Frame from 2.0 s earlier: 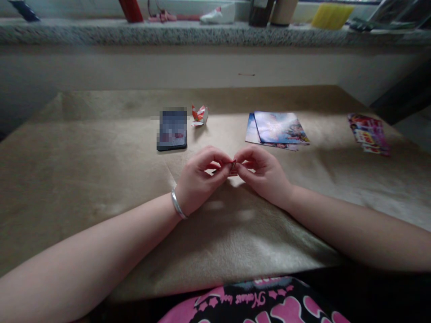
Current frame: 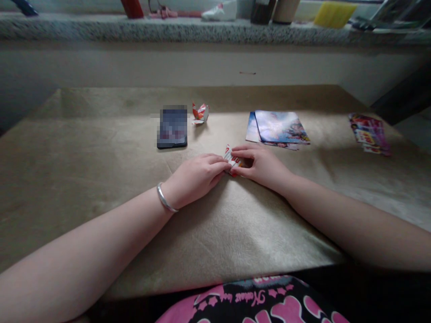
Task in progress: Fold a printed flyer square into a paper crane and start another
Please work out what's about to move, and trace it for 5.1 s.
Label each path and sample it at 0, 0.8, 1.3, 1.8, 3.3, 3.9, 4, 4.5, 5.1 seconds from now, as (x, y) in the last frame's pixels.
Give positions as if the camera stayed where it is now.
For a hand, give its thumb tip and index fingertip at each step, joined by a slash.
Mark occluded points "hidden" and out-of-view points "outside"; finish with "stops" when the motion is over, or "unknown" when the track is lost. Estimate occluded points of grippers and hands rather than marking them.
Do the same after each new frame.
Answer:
left hand: (224, 173)/(233, 169) (222, 178)/(232, 172) (220, 180)/(231, 171) (221, 178)/(231, 166) (226, 181)/(228, 165) (220, 187)/(234, 172) (220, 186)/(234, 171) (218, 183)/(234, 168) (221, 179)/(232, 172)
right hand: (231, 169)/(228, 158) (237, 170)/(231, 166) (241, 175)/(228, 171) (239, 172)/(229, 168) (239, 172)/(224, 164) (238, 167)/(225, 152) (236, 167)/(226, 149) (236, 164)/(230, 146) (236, 158)/(231, 144)

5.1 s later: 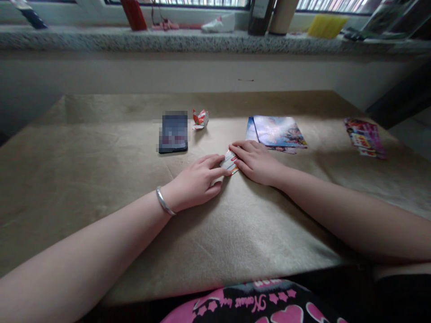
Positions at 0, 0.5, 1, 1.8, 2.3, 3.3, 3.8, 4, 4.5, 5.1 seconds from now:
left hand: (221, 182)/(231, 175) (223, 181)/(227, 170) (221, 176)/(226, 170) (220, 170)/(215, 171) (219, 168)/(219, 167) (209, 169)/(207, 170) (208, 167)/(204, 170) (209, 171)/(212, 166) (220, 179)/(221, 172) (217, 166)/(217, 167)
right hand: (235, 162)/(230, 148) (238, 170)/(234, 165) (232, 185)/(229, 171) (240, 171)/(239, 172) (237, 169)/(233, 163) (239, 169)/(242, 170) (240, 169)/(241, 170) (241, 170)/(241, 170) (241, 169)/(241, 168) (238, 169)/(236, 169)

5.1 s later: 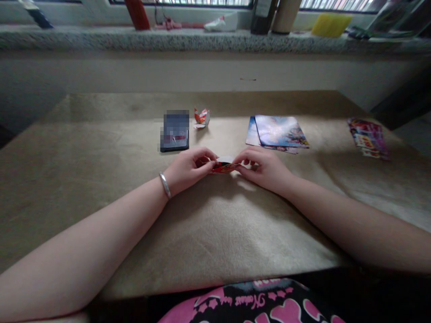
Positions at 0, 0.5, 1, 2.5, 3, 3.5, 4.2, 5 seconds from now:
partly folded red and white flyer square: (224, 166) (229, 170) (229, 176) (230, 167) stops
left hand: (217, 164)/(217, 165) (221, 170)/(219, 172) (218, 173)/(221, 176) (221, 180)/(227, 167) (223, 180)/(228, 165) (221, 178)/(229, 165) (218, 176)/(228, 166) (217, 177)/(231, 175)
right hand: (238, 167)/(235, 167) (238, 166)/(237, 168) (237, 173)/(235, 174) (239, 172)/(238, 170) (238, 170)/(236, 169) (237, 172)/(231, 172) (234, 175)/(229, 170) (236, 170)/(226, 151)

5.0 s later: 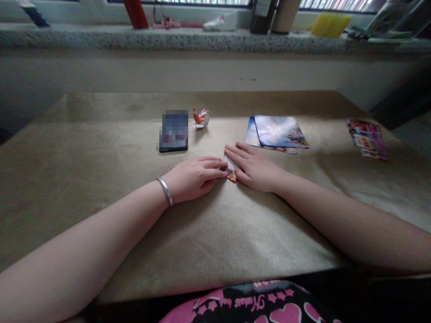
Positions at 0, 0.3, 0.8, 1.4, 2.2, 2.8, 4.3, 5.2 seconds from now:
left hand: (216, 178)/(229, 176) (215, 179)/(229, 176) (216, 178)/(227, 177) (212, 179)/(227, 175) (219, 197)/(236, 179) (218, 185)/(233, 178) (218, 171)/(217, 156) (216, 166)/(212, 162)
right hand: (234, 170)/(225, 152) (235, 170)/(228, 154) (235, 170)/(229, 165) (248, 174)/(242, 178) (236, 174)/(226, 165) (234, 170)/(226, 157) (242, 165)/(240, 166) (238, 178)/(232, 177)

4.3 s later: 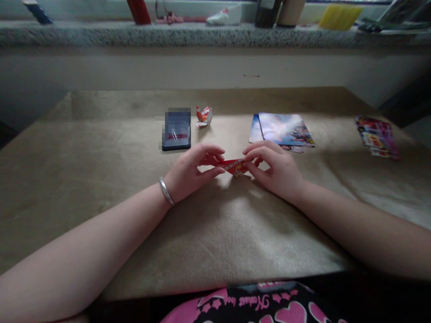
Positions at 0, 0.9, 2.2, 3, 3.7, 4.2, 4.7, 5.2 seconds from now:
partly folded red and white flyer square: (233, 167) (232, 167) (230, 167) (232, 168) (231, 171) (226, 181) (236, 157) (236, 161)
left hand: (223, 170)/(223, 155) (221, 165)/(217, 161) (226, 167)/(220, 156) (229, 169)/(225, 161) (229, 166)/(223, 163) (224, 161)/(220, 162) (224, 171)/(234, 163) (230, 183)/(235, 164)
right hand: (248, 165)/(246, 165) (244, 178)/(238, 177) (235, 179)/(230, 165) (242, 167)/(238, 167) (238, 170)/(232, 168) (234, 175)/(229, 169) (240, 160)/(241, 159) (241, 165)/(230, 155)

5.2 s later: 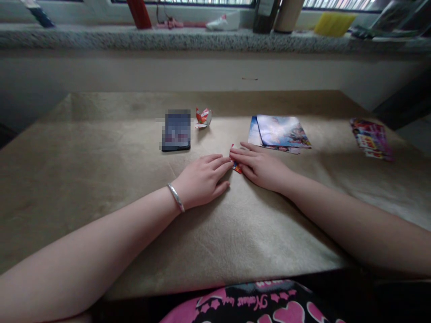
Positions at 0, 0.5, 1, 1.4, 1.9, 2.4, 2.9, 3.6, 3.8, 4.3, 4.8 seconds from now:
left hand: (229, 183)/(234, 165) (232, 187)/(238, 165) (233, 186)/(236, 166) (233, 184)/(247, 171) (231, 178)/(236, 165) (230, 169)/(231, 166) (233, 167)/(229, 155) (229, 166)/(229, 160) (228, 162)/(228, 161) (229, 163)/(234, 164) (230, 165)/(234, 167)
right hand: (240, 165)/(229, 156) (241, 166)/(232, 159) (250, 167)/(248, 171) (248, 165)/(248, 164) (249, 162)/(256, 163) (242, 164)/(246, 157) (239, 166)/(242, 157) (241, 164)/(244, 163) (241, 162)/(244, 163) (244, 163)/(234, 166) (247, 165)/(237, 168)

